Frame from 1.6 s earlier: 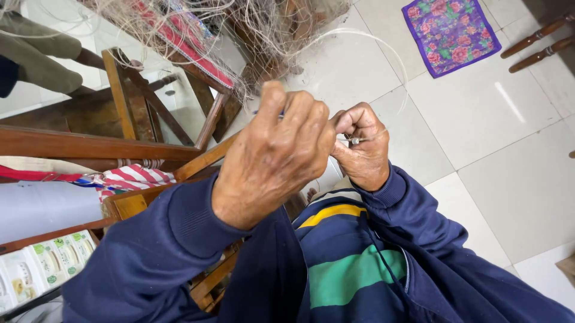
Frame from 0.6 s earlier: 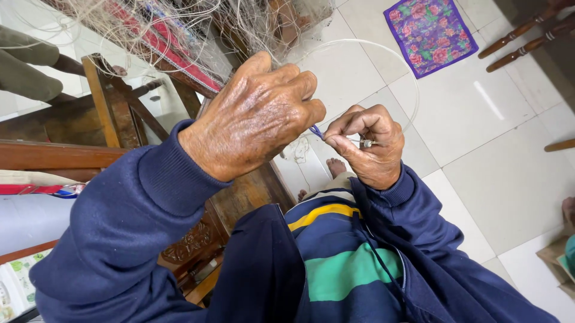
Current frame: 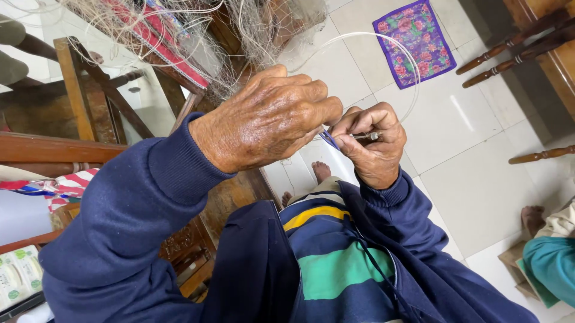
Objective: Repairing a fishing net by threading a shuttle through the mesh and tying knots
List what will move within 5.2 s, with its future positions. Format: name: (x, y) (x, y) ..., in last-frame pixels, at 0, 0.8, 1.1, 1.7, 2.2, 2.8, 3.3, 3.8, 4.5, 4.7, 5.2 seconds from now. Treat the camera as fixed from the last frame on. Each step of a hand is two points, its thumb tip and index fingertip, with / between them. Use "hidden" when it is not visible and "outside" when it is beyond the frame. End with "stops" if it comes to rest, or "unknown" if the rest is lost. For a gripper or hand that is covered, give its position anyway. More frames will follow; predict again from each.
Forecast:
blue netting shuttle: (327, 137) (349, 191) (355, 223) (294, 164) (287, 155) (285, 148) (286, 186) (310, 228) (252, 237) (253, 238) (229, 240)
fishing net with white edge cord: (238, 40) (228, 51) (226, 57) (224, 57) (226, 62) (241, 56) (239, 58) (232, 61) (216, 78) (211, 81) (203, 99)
small metal sinker: (373, 136) (350, 134) (343, 134) (332, 133) (325, 133) (326, 136) (322, 143) (314, 151) (306, 154) (301, 159) (285, 174)
left hand: (321, 120)/(319, 120) (365, 198)/(373, 198) (371, 233)/(376, 231) (291, 172)/(296, 168) (285, 165)/(287, 161) (280, 159)/(268, 137) (305, 191)/(304, 191) (328, 252)/(328, 257) (249, 243)/(259, 233) (252, 244)/(260, 234) (229, 244)/(235, 238)
right hand: (338, 136)/(362, 133) (319, 142)/(338, 131) (312, 143)/(332, 133) (302, 143)/(321, 132) (296, 144)/(314, 133) (296, 145)/(314, 136) (291, 151)/(309, 143) (283, 162)/(304, 153) (279, 164)/(299, 156) (274, 172)/(293, 163) (262, 188)/(278, 177)

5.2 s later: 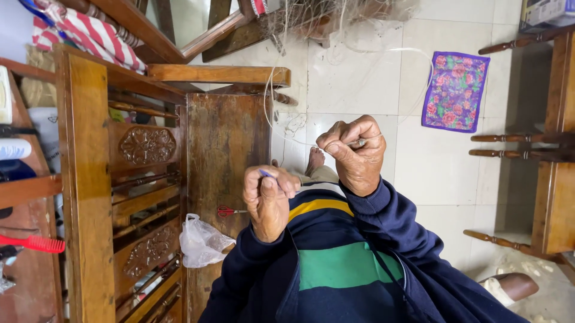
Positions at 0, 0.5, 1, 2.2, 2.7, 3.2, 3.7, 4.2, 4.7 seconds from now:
blue netting shuttle: (268, 176) (244, 179) (248, 176) (216, 185) (218, 200) (219, 200) (272, 142) (262, 120) (215, 100)
fishing net with white edge cord: (332, 18) (331, 14) (340, 8) outside outside outside outside outside outside
small metal sinker: (360, 143) (356, 135) (354, 132) (352, 141) (349, 137) (353, 133) (362, 125) (333, 115) (325, 125)
left hand: (267, 180)/(275, 177) (243, 185)/(250, 185) (248, 183)/(257, 182) (215, 194)/(226, 186) (221, 208)/(228, 200) (224, 206)/(229, 196) (256, 125)/(272, 119) (250, 96)/(257, 93) (199, 72)/(206, 76)
right hand: (329, 144)/(349, 142) (323, 134)/(343, 135) (324, 135)/(331, 124) (324, 140)/(322, 143) (325, 133)/(325, 136) (326, 128)/(327, 134) (337, 125)/(337, 131) (345, 112)/(339, 98) (375, 84)/(357, 73)

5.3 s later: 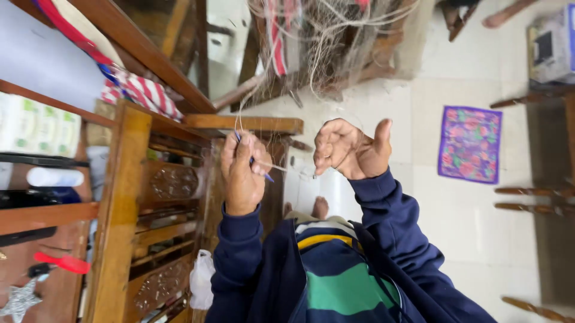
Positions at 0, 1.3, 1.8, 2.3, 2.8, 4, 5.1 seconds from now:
blue netting shuttle: (252, 159) (189, 127) (228, 132) (235, 142) (237, 144) (242, 142) (255, 133)
fishing net with white edge cord: (328, 45) (333, 33) (334, 42) (326, 48) (322, 50) (324, 56) (325, 55)
small metal sinker: (314, 176) hidden hidden hidden hidden (315, 138) (330, 142)
left hand: (245, 137)/(250, 141) (163, 107)/(175, 112) (208, 112)/(216, 118) (218, 122)/(226, 129) (221, 127)/(228, 126) (228, 123)/(236, 122) (237, 117)/(254, 112)
right hand: (393, 125)/(323, 129) (498, 117)/(482, 93) (439, 115)/(443, 103) (401, 107)/(404, 93) (382, 119)/(360, 103) (320, 139)/(322, 133) (331, 145)/(341, 141)

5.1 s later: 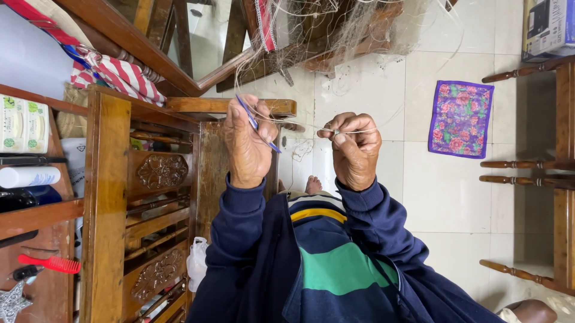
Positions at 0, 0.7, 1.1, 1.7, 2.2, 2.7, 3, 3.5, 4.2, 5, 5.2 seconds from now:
blue netting shuttle: (255, 124) (274, 162) (307, 152) (304, 145) (295, 141) (294, 141) (287, 138) (280, 138) (273, 136) (289, 148) (290, 148)
fishing net with white edge cord: (332, 34) (342, 37) (345, 40) (340, 36) (349, 35) (340, 40) (350, 37) (363, 38) (355, 38) (354, 43) (356, 44)
small metal sinker: (336, 132) (340, 134) (344, 136) (333, 139) (325, 138) hidden hidden hidden hidden hidden hidden
left hand: (235, 107)/(253, 100) (284, 156)/(294, 143) (314, 151)/(318, 141) (325, 141)/(324, 134) (316, 140)/(315, 140) (316, 139)/(316, 136) (307, 138)/(309, 133) (298, 139)/(300, 137) (290, 136)/(292, 135) (292, 129)/(293, 132) (292, 129)/(293, 132)
right hand: (337, 135)/(347, 131) (341, 136)/(352, 130) (344, 138)/(359, 130) (333, 141)/(350, 133) (324, 141)/(339, 130) (352, 140)/(347, 127) (369, 136)/(354, 122) (381, 122)/(365, 113) (364, 128)/(358, 123) (372, 138)/(368, 134) (373, 138)/(370, 134)

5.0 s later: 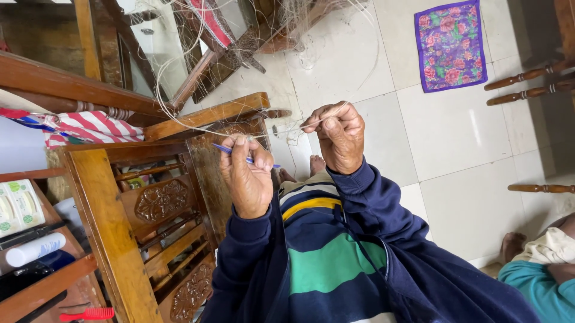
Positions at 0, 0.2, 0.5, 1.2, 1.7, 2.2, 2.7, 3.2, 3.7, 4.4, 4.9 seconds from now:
blue netting shuttle: (247, 158) (248, 157) (247, 156) (250, 157) (253, 156) (244, 159) (243, 164) (254, 162) (257, 153) (264, 152) (265, 153)
fishing net with white edge cord: (274, 29) (276, 29) (275, 28) (285, 19) (268, 30) (262, 35) (263, 36) (263, 38) (264, 36) (267, 34) (257, 40)
left hand: (243, 138)/(246, 141) (244, 138)/(245, 141) (242, 138)/(242, 141) (246, 139)/(245, 142) (249, 138)/(248, 141) (260, 148)/(263, 146) (262, 154)/(257, 141) (276, 147)/(276, 141) (277, 139)/(282, 140) (282, 138)/(286, 145) (285, 140)/(287, 148)
right hand: (329, 120)/(325, 116) (330, 120)/(326, 116) (327, 121)/(325, 118) (317, 130)/(325, 129) (308, 140)/(312, 131) (306, 129)/(309, 124) (315, 125)/(314, 121) (313, 134)/(309, 126) (309, 137)/(306, 130) (308, 136)/(309, 130) (295, 141)/(296, 142)

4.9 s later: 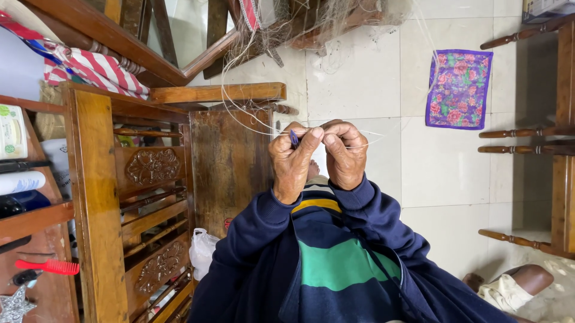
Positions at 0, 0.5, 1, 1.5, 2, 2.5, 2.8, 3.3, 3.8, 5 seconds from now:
blue netting shuttle: (294, 138) (275, 157) (279, 177) (299, 173) (305, 153) (299, 154) (307, 153) (309, 147) (304, 142) (312, 139)
fishing net with white edge cord: (319, 25) (322, 25) (328, 28) (331, 26) (323, 29) (321, 31) (325, 29) (318, 28) (318, 29) (327, 35)
left hand: (318, 130)/(317, 139) (286, 157)/(298, 150) (283, 180)/(295, 152) (294, 181)/(297, 167) (297, 165)/(299, 150) (290, 165)/(293, 151) (297, 163)/(301, 150) (295, 159)/(304, 153) (293, 154)/(301, 149) (294, 135)/(295, 138)
right hand: (326, 134)/(325, 136) (339, 119)/(336, 123) (334, 119)/(333, 124) (325, 122)/(325, 128) (316, 129)/(317, 133) (311, 130)/(311, 134) (311, 128)/(313, 131) (304, 129)/(307, 132) (300, 131)/(303, 132) (310, 139)/(313, 141)

